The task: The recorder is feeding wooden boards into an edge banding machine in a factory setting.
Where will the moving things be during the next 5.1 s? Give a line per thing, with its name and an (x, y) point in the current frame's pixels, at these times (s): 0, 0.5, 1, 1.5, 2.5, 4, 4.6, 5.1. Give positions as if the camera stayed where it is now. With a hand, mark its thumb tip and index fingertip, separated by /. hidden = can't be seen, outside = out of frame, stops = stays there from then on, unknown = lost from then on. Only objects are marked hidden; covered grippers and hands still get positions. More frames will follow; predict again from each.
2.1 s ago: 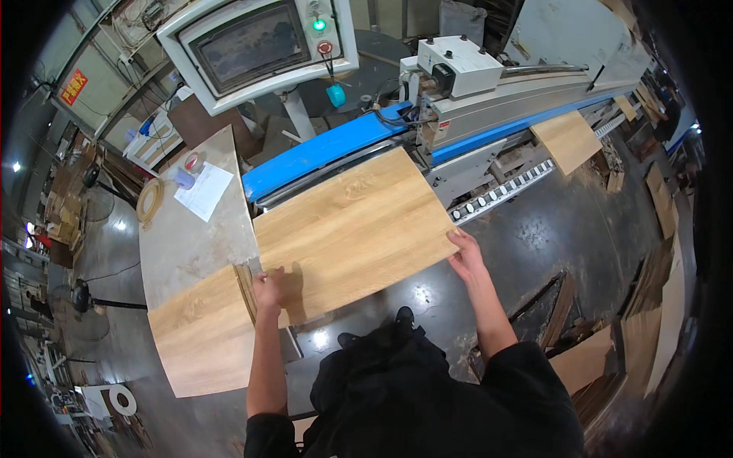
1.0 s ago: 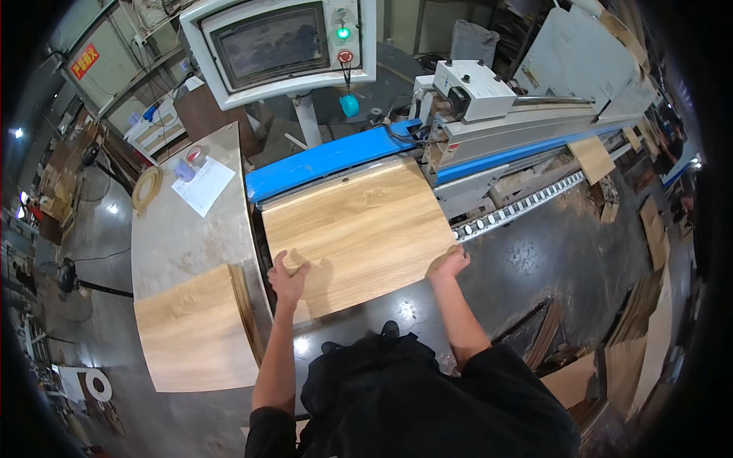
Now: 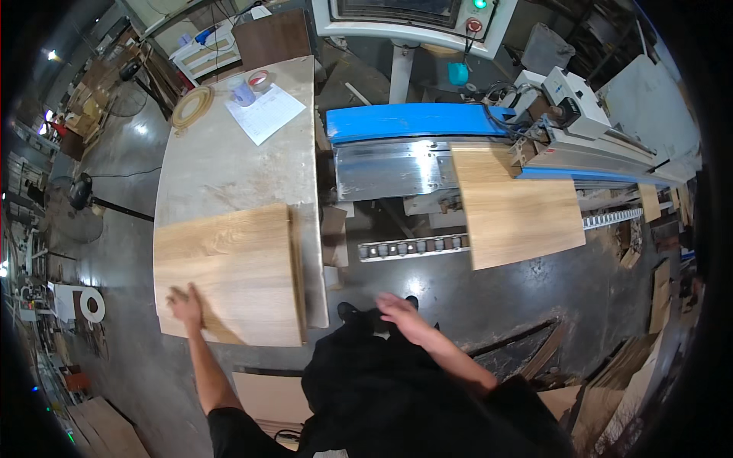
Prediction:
light oak wooden board: (227, 277) (234, 268) (335, 239) (425, 214) (422, 212) (533, 160) (522, 199) (660, 206)
light oak wooden board: hidden hidden (214, 272) (214, 272) (214, 272) (214, 272) (214, 272) (232, 279)
left hand: (192, 286)/(170, 288) (183, 287)/(161, 282) (260, 271)/(226, 255) (321, 237)/(283, 215) (315, 194)/(292, 181) (381, 189)/(347, 172) (444, 186)/(413, 167) (193, 293)/(172, 304)
right hand: (383, 307)/(380, 295) (312, 313)/(310, 309) (425, 287)/(416, 280) (481, 259)/(474, 254) (483, 255)/(474, 251) (541, 254)/(526, 237) (574, 250)/(560, 240) (434, 269)/(427, 264)

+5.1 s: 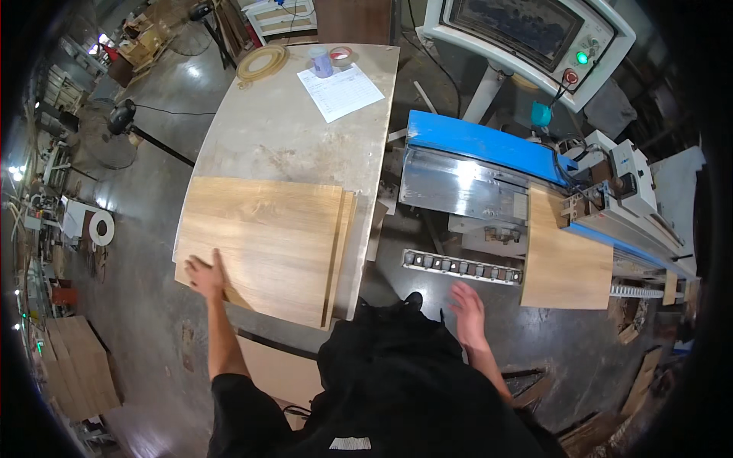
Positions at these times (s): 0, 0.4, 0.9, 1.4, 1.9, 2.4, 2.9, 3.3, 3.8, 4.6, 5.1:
light oak wooden board: (259, 247) (261, 244) (332, 235) (410, 230) (437, 231) (452, 234) (467, 234) (478, 239) (492, 237) (550, 246) (573, 260)
left hand: (216, 253)/(190, 258) (203, 249)/(176, 251) (267, 250)/(229, 236) (340, 246)/(302, 219) (375, 246)/(341, 217) (387, 240)/(360, 208) (401, 178)/(364, 151) (418, 182)/(381, 150) (414, 185)/(379, 157) (492, 207)/(457, 172) (522, 223)/(502, 188)
right hand: (467, 292)/(460, 284) (353, 301)/(352, 291) (410, 301)/(406, 290) (479, 292)/(474, 290) (497, 304)/(485, 296) (501, 295)/(495, 286) (505, 292)/(499, 281) (512, 290)/(504, 280) (519, 289)/(511, 280) (564, 291)/(553, 283) (590, 299)/(581, 289)

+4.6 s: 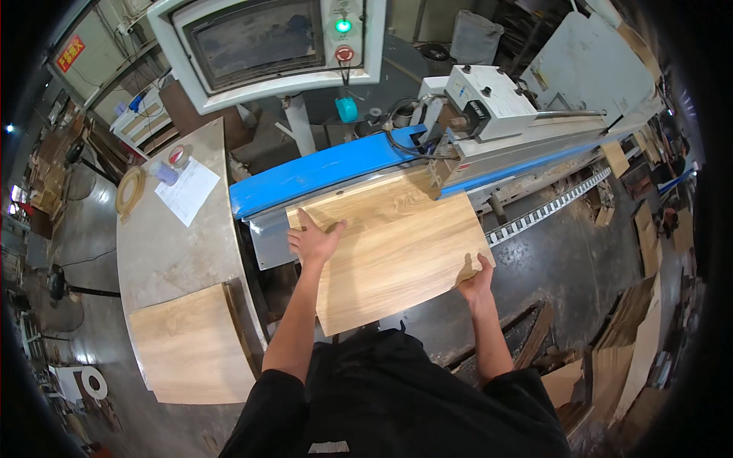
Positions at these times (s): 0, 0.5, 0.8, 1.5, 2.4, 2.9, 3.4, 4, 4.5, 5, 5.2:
light oak wooden board: (392, 246) (439, 240) (598, 208) stops
light oak wooden board: (189, 346) (189, 346) (189, 346) (207, 346) (273, 300) (287, 292) (301, 282) (319, 282) (350, 274) (397, 266) (502, 242)
left hand: (344, 225)/(298, 212) (380, 224)/(348, 201) (261, 300)/(243, 285) (166, 361)/(145, 368) (242, 325)/(204, 316) (220, 263)/(198, 251) (237, 255)/(211, 245) (256, 245)/(230, 233) (293, 238)/(266, 222) (337, 237)/(311, 214) (295, 274)/(265, 251)
right hand: (479, 253)/(464, 250) (520, 238)/(506, 234) (451, 301)/(437, 301) (273, 375)/(274, 365) (390, 312)/(384, 315) (387, 323)/(378, 322) (396, 301)/(387, 300) (431, 284)/(418, 284) (464, 269)/(447, 272) (506, 252)/(486, 257) (488, 285)/(482, 296)

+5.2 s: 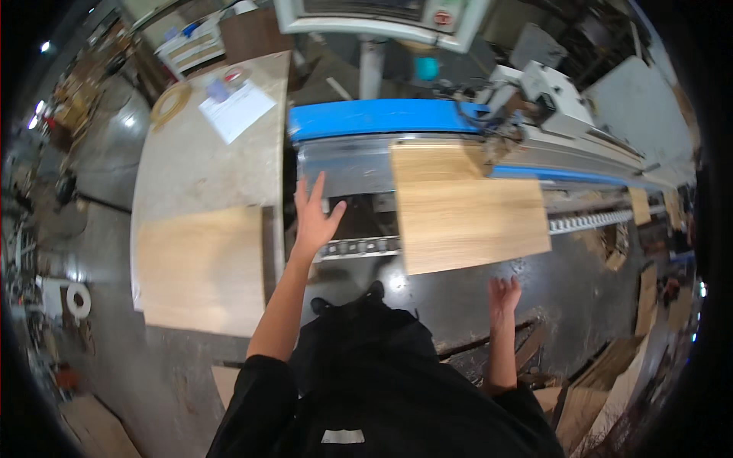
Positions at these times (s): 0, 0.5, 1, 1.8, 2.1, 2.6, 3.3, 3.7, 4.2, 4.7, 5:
light oak wooden board: (200, 270) (209, 269) (196, 264) (206, 253) (198, 255) (222, 259) (237, 259) (292, 270) (278, 258) (277, 259) (301, 224)
light oak wooden board: hidden hidden hidden hidden hidden (202, 205) (211, 212) (199, 256) (191, 256) stops
left hand: (342, 207)/(317, 175) (167, 288)/(147, 292) (179, 290)/(154, 289) (192, 284)/(161, 277) (180, 284)/(160, 280) (175, 289)/(162, 285) (182, 217)/(182, 206) (173, 234)/(167, 221) (190, 256)/(174, 240) (228, 272)/(207, 253) (246, 232)/(222, 217)
right hand: (515, 277)/(507, 285) (333, 299)/(328, 296) (292, 308)/(293, 305) (304, 294)/(309, 287) (309, 293)/(312, 286) (341, 298)/(343, 291) (355, 307)/(357, 293) (411, 313)/(411, 304) (400, 285)/(397, 290) (383, 315)/(378, 311) (390, 283)/(386, 280)

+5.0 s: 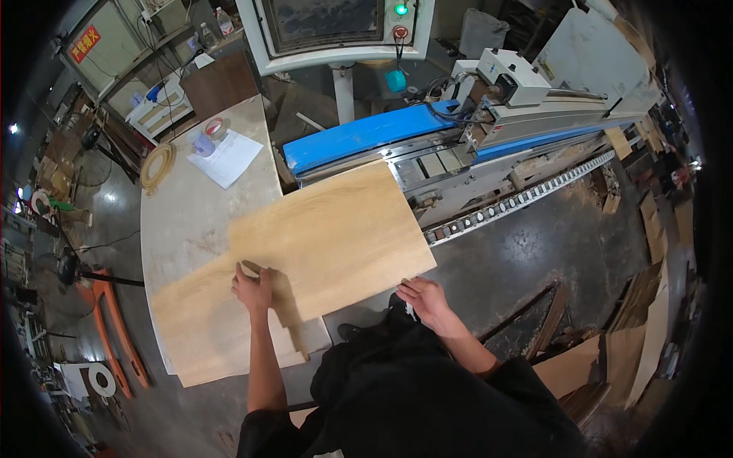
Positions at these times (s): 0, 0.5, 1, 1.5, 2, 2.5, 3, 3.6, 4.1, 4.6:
light oak wooden board: (332, 240) (365, 212) (404, 188) (444, 181) (584, 151) stops
light oak wooden board: (206, 317) (206, 317) (206, 317) (206, 317) (206, 317) (225, 319) (242, 293) (314, 243) (360, 223) (399, 207)
left hand: (265, 273)/(237, 265) (295, 251)/(264, 242) (328, 235)/(295, 231) (392, 215)/(357, 209) (364, 234)/(342, 219) (190, 356)/(172, 364) (214, 336)/(187, 340) (271, 296)/(235, 297) (277, 232)/(249, 225) (308, 211)/(283, 208)
right hand: (412, 281)/(408, 280) (438, 264)/(429, 265) (468, 249)/(458, 250) (511, 227)/(501, 228) (513, 250)/(500, 250) (334, 323)/(328, 320) (327, 320)/(327, 316) (421, 279)/(418, 274) (442, 259)/(433, 258) (472, 245)/(463, 245)

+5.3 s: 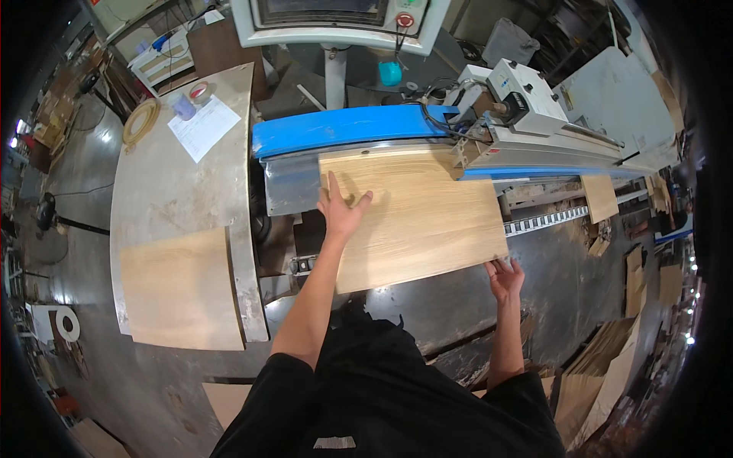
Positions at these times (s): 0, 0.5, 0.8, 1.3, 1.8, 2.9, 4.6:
light oak wooden board: (415, 220) (404, 232) stops
light oak wooden board: (180, 289) (180, 289) (178, 290) (191, 286) (213, 274) (326, 226) (520, 231)
left hand: (366, 195)/(328, 176) (175, 299)/(156, 297) (155, 304)/(130, 302) (182, 311)/(151, 309) (194, 302)/(163, 301) (255, 209)/(226, 195) (357, 359)/(378, 341)
right hand: (512, 258)/(497, 254) (363, 300)/(352, 301) (300, 314)/(298, 309) (280, 321)/(283, 317) (314, 314)/(311, 307) (422, 261)/(418, 270) (382, 385)/(381, 381)

